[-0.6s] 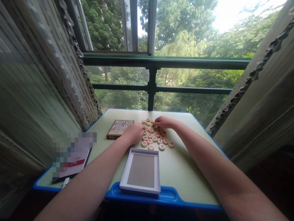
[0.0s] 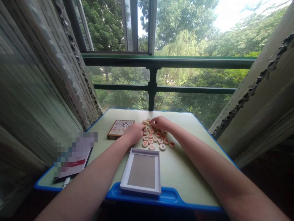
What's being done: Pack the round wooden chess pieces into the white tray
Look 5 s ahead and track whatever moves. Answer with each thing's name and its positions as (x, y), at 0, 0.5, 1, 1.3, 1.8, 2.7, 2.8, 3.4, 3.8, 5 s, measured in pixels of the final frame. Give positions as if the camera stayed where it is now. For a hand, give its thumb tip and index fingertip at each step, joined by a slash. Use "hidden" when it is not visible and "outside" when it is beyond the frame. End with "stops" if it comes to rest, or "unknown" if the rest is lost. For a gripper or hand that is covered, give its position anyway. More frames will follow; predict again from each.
right hand: (151, 125)/(150, 124) (148, 127)/(151, 126) (151, 126)/(149, 124) (152, 123)/(150, 124) (152, 123)/(152, 122) (157, 122)/(151, 121) (158, 122)/(152, 120) (148, 125)/(146, 124) (148, 125)/(146, 124) (151, 125)/(149, 124)

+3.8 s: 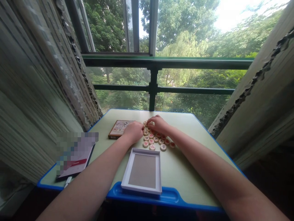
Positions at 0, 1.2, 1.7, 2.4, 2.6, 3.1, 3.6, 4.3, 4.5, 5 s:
left hand: (141, 129)/(144, 131) (141, 130)/(144, 131) (141, 130)/(144, 131) (138, 130)/(142, 130) (135, 127)/(140, 125) (137, 128)/(140, 127) (137, 128)/(140, 127) (141, 127)/(141, 129) (140, 127)/(140, 128) (138, 125)/(141, 126)

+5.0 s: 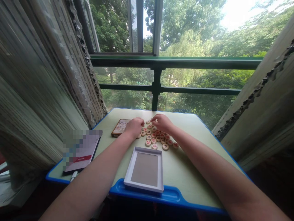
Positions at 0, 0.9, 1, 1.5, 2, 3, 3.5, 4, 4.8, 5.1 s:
left hand: (141, 124)/(144, 125) (141, 129)/(139, 130) (142, 127)/(140, 129) (141, 124)/(141, 125) (140, 136)/(138, 135) (145, 131)/(140, 137) (146, 131)/(142, 133) (142, 136)/(145, 133) (146, 127)/(146, 129) (151, 126)/(152, 128)
right hand: (153, 121)/(151, 121) (155, 119)/(152, 120) (155, 119)/(153, 120) (155, 120)/(153, 121) (157, 118)/(155, 119) (152, 122)/(150, 123) (154, 120)/(151, 121) (155, 119)/(153, 120) (157, 120)/(154, 121) (178, 127)/(175, 127)

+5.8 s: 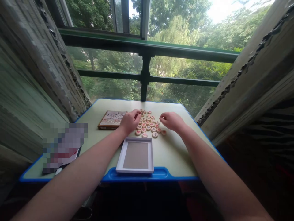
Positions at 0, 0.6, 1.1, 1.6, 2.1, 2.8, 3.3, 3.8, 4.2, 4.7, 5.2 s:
white tray: (136, 155) (136, 155) (136, 155) (138, 149) (137, 150) (137, 149) (137, 149) (137, 149) (137, 149) (137, 148) (138, 150)
round wooden chess piece with red character: (164, 133) (163, 132) (157, 128) hidden hidden hidden hidden hidden hidden hidden hidden
left hand: (140, 115)/(141, 115) (141, 137)/(139, 136) (142, 132)/(141, 133) (142, 125)/(139, 129) (141, 125)/(138, 128) (140, 126)/(136, 129) (135, 125)/(135, 127) (136, 125)/(137, 126) (138, 127)/(138, 129) (129, 121)/(135, 123) (130, 128)/(131, 131)
right hand: (161, 119)/(160, 121) (164, 134)/(162, 131) (156, 129)/(154, 124) (156, 125)/(156, 124) (157, 127)/(156, 125) (160, 125)/(157, 126) (161, 132)/(160, 126) (156, 130)/(153, 127) (155, 129)/(152, 126) (150, 132)/(147, 132) (149, 137)/(148, 135)

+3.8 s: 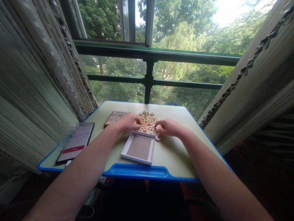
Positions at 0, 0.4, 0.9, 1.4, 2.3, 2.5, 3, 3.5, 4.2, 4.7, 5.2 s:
left hand: (140, 126)/(140, 126) (141, 127)/(141, 129) (133, 122)/(139, 124) (134, 128)/(134, 131) (135, 121)/(140, 121) (134, 119)/(140, 118) (135, 120)/(139, 120) (134, 119)/(139, 120) (137, 121)/(138, 121) (138, 125)/(138, 124) (138, 125)/(137, 125)
right hand: (158, 130)/(155, 128) (158, 130)/(155, 128) (152, 133)/(150, 132) (151, 137)/(150, 136) (153, 122)/(152, 116) (153, 122)/(152, 119) (152, 124)/(150, 124) (154, 124)/(152, 123) (153, 123)/(152, 123) (150, 125)/(147, 125) (157, 121)/(153, 119)

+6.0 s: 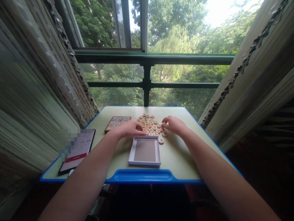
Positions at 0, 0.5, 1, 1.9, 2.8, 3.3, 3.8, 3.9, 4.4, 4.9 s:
white tray: (145, 150) (145, 151) (149, 153) (149, 153) (149, 153) (149, 153) (149, 153) (149, 153) (150, 154) (151, 152)
round wooden chess piece with red character: hidden hidden (146, 132) (146, 132) (147, 124) (142, 139) (140, 144) stops
left hand: (145, 134)/(142, 135) (143, 139)/(141, 139) (144, 129)/(142, 129) (148, 128)/(148, 127) (147, 125)/(146, 122) (138, 121)/(137, 123) (134, 140)/(133, 139) (134, 140)/(133, 140) (136, 142)/(135, 139) (138, 140)/(137, 139)
right hand: (163, 124)/(162, 124) (162, 124)/(158, 125) (162, 125)/(161, 124) (170, 123)/(165, 122) (147, 129)/(146, 124) (143, 141)/(145, 136) (141, 147)/(144, 142) (140, 145)/(144, 143) (141, 143)/(139, 142) (148, 128)/(149, 130)

